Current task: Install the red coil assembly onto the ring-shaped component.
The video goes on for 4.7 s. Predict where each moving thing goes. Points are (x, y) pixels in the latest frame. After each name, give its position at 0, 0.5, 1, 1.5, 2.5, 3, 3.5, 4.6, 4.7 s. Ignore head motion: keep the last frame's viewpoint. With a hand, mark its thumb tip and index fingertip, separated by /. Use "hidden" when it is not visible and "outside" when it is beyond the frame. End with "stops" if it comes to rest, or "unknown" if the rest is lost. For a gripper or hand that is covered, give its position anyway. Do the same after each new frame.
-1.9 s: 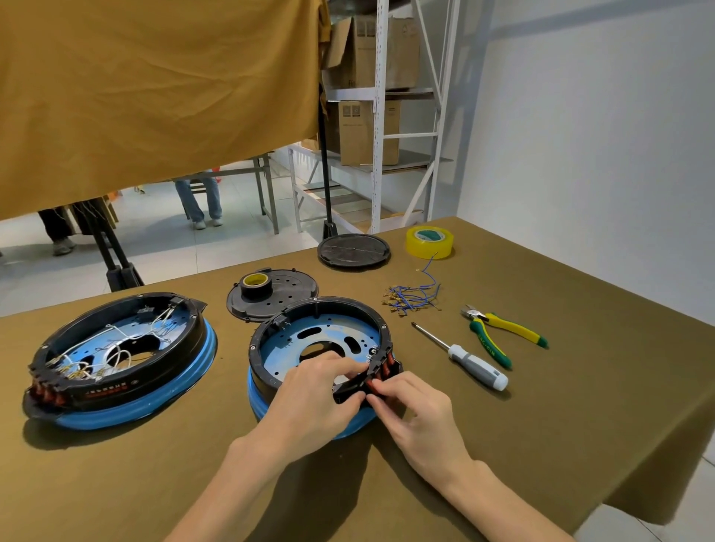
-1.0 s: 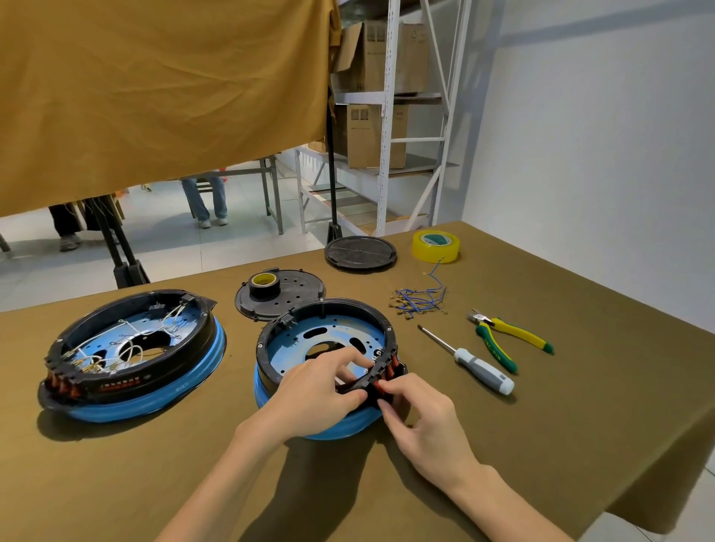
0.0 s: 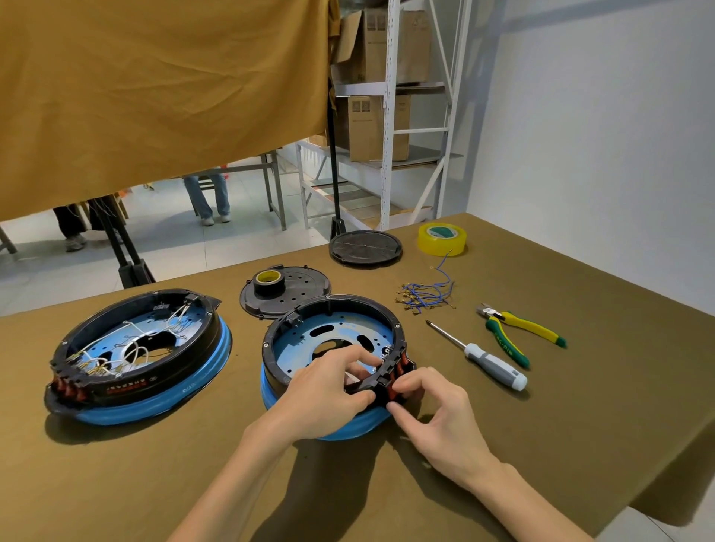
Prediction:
left hand: (374, 387)/(382, 358) (376, 386)/(385, 360) (375, 386)/(385, 360) (380, 376)/(383, 356) (383, 369)/(379, 360) (384, 372)/(377, 360) (391, 370)/(373, 346) (352, 353)/(360, 350) (336, 344)/(352, 355)
right hand: (390, 405)/(392, 389) (390, 399)/(384, 373) (388, 408)/(376, 376) (390, 403)/(373, 369) (385, 389)/(375, 364) (381, 387)/(378, 364) (376, 384)/(366, 356) (375, 380)/(389, 355) (369, 383)/(391, 361)

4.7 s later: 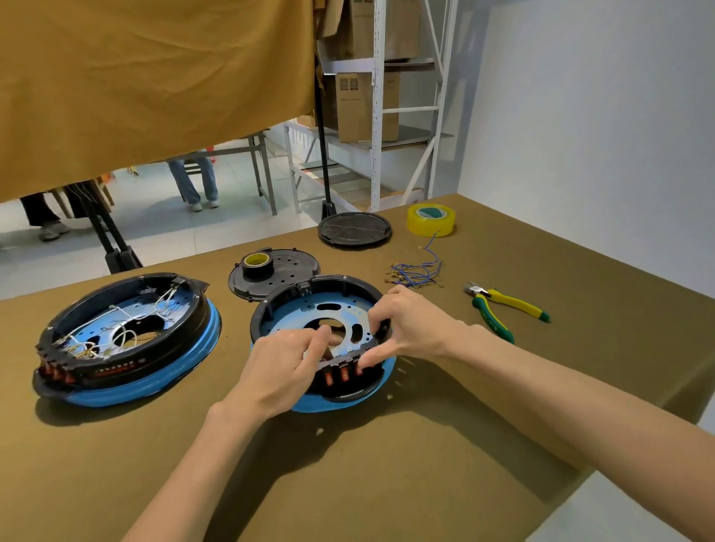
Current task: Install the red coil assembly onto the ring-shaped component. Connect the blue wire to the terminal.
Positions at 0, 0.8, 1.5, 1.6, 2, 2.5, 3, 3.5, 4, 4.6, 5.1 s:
black and blue ring-shaped housing with red coils: (321, 341) (331, 351) (332, 352) (331, 353) (331, 354) (345, 376) (356, 378) stops
blue wire with brass terminals: (422, 270) (422, 270) (422, 270) (422, 270) (422, 270) (422, 270) (422, 270) (413, 271) stops
left hand: (323, 321)/(340, 333) (309, 315)/(331, 354) (359, 379)/(346, 360) (357, 377)/(345, 359) (358, 379)/(346, 358) (376, 359)/(377, 359) (314, 335)/(318, 308) (316, 330)/(321, 306) (319, 330)/(327, 314) stops
right hand: (357, 359)/(379, 338) (352, 372)/(389, 353) (354, 351)/(388, 363) (352, 366)/(393, 362) (356, 381)/(394, 365) (392, 338)/(392, 319) (397, 298)/(405, 304) (408, 279)/(412, 278) (408, 270)/(405, 275) (407, 278)/(403, 283) (408, 280)/(411, 269)

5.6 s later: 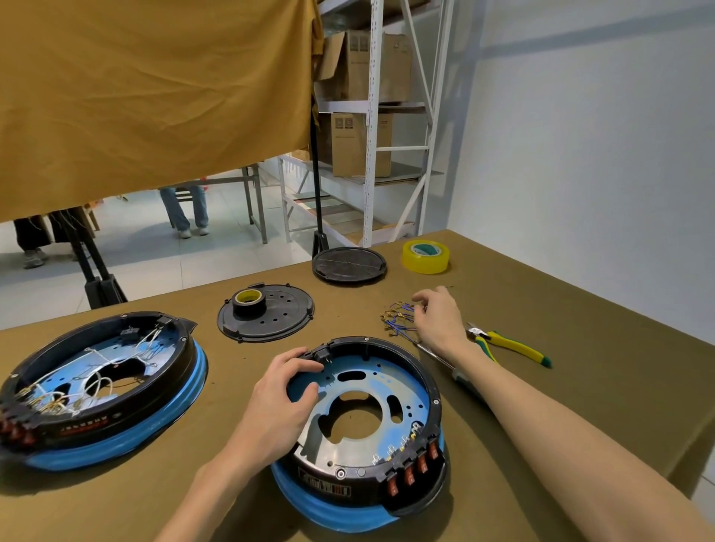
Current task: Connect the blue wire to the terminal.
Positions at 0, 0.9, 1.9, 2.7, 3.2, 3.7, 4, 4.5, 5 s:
black and blue ring-shaped housing with red coils: (359, 430) (359, 457) (359, 457) (359, 465) (358, 470) (356, 468) (357, 473) (350, 486) (345, 501)
blue wire with brass terminals: (408, 312) (365, 363) (352, 363) (349, 425) (325, 447) (312, 445) (322, 394) (389, 405) (358, 463)
left hand: (313, 379)/(324, 367) (321, 348)/(322, 346) (299, 348)/(310, 352) (317, 386)/(326, 400) (283, 391)/(293, 370) (275, 399)/(289, 375) (280, 386)/(292, 365) (305, 405)/(300, 384) (282, 403)/(298, 371)
right hand: (420, 304)/(414, 298) (380, 357)/(388, 340) (392, 349)/(390, 342) (365, 394)/(351, 366) (330, 400)/(332, 413) (323, 396)/(322, 414) (336, 358)/(335, 372) (395, 352)/(389, 367) (319, 387)/(319, 400)

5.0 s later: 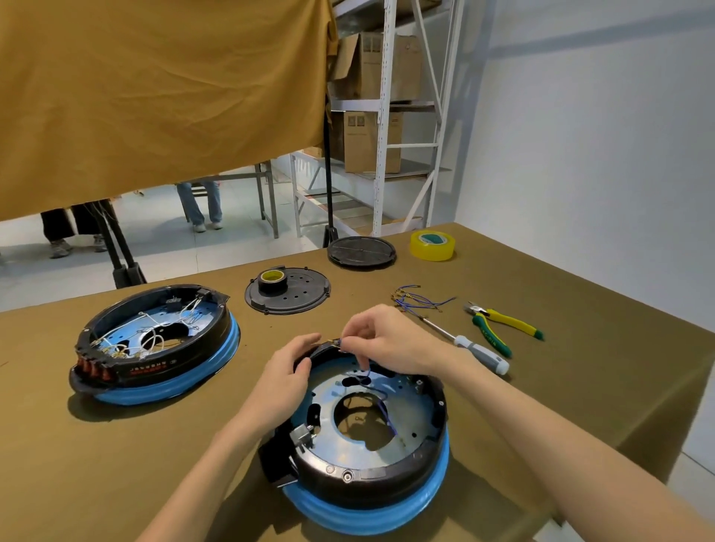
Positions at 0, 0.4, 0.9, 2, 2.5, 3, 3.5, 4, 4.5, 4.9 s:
black and blue ring-shaped housing with red coils: (361, 436) (372, 428) (371, 405) (385, 418) stops
blue wire with brass terminals: (374, 391) (382, 383) (391, 367) (369, 374) (369, 374) (367, 368) (368, 367) (368, 367) (365, 381) (365, 381)
left hand: (309, 355)/(322, 331) (316, 354)/(317, 336) (306, 357)/(294, 341) (326, 362)/(336, 336) (322, 362)/(335, 339) (332, 366)/(338, 331) (332, 354)/(344, 331) stops
right hand: (342, 339)/(341, 349) (371, 336)/(373, 352) (378, 314)/(379, 332) (369, 357)/(365, 374) (369, 356)/(369, 376) (364, 357)/(361, 368) (365, 353)/(360, 362) stops

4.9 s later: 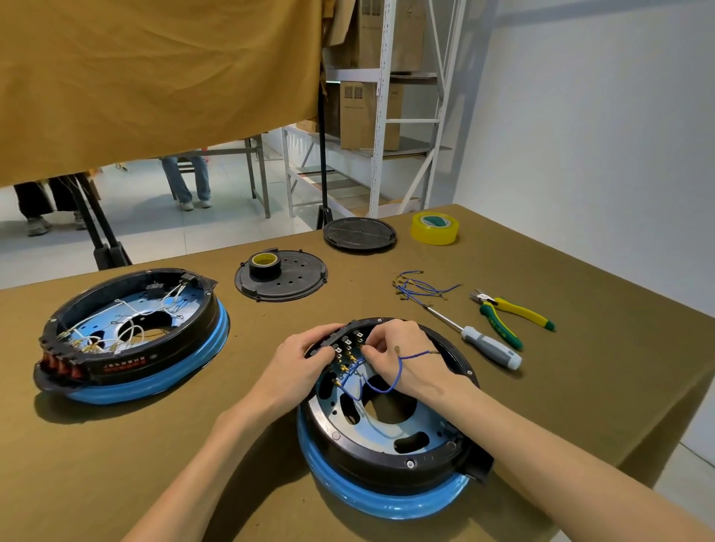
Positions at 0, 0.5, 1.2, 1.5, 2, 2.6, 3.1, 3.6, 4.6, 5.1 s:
black and blue ring-shaped housing with red coils: (390, 417) (390, 417) (391, 418) (388, 416) (389, 416) (390, 416) (388, 416) (388, 416) (400, 429) (412, 456)
blue wire with brass terminals: (368, 378) (368, 379) (364, 383) (366, 380) (364, 377) (374, 375) (352, 380) (348, 382) (361, 397) (365, 430)
left hand: (332, 343)/(347, 322) (342, 358)/(353, 331) (337, 360)/(349, 321) (339, 358)/(350, 321) (338, 361)/(350, 323) (337, 355)/(348, 319) (337, 354)/(345, 319) (338, 352)/(346, 317) (339, 376)/(344, 343) (330, 389)/(335, 360)
right hand: (363, 343)/(362, 353) (361, 349)/(365, 352) (361, 344)/(362, 351) (357, 344)/(359, 354) (357, 344)/(359, 353) (429, 302)/(400, 301) (359, 355)/(354, 357) (342, 351)/(349, 351) (357, 357)/(358, 366) (352, 387)/(356, 390)

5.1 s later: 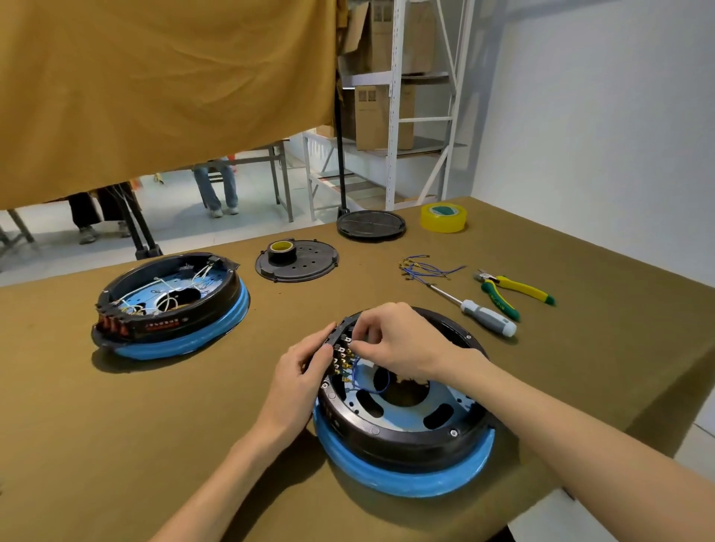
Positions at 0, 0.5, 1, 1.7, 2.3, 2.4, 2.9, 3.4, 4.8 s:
left hand: (331, 341)/(337, 319) (333, 346)/(337, 321) (332, 344)/(340, 320) (327, 343)/(333, 323) (324, 341)/(333, 326) (324, 342)/(333, 326) (322, 342)/(331, 325) (323, 343)/(332, 326) (316, 345)/(331, 330)
right hand: (350, 340)/(355, 344) (349, 351)/(349, 354) (358, 350)/(359, 354) (354, 347)/(356, 351) (350, 345)/(351, 346) (351, 347)/(352, 353) (349, 348)/(353, 357) (342, 363)/(347, 363) (348, 357)/(351, 366)

